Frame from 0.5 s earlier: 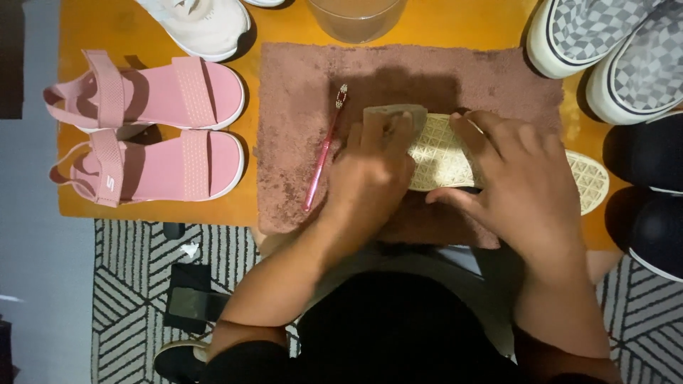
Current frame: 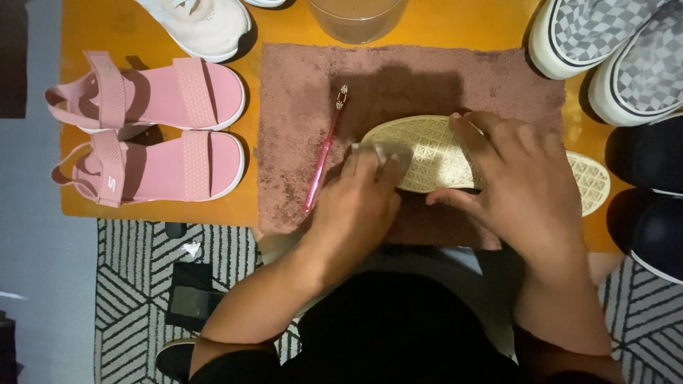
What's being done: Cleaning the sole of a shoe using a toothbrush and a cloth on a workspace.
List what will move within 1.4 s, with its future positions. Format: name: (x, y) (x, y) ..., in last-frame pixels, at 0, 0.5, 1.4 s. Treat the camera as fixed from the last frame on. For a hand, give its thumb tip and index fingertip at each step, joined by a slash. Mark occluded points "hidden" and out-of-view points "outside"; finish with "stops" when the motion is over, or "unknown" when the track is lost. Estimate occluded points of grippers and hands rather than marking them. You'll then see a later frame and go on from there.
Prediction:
grey cleaning cloth: (382, 158) (281, 96) (275, 118)
left hand: (386, 191)/(399, 158) (287, 122)/(284, 89) (325, 175)/(311, 154)

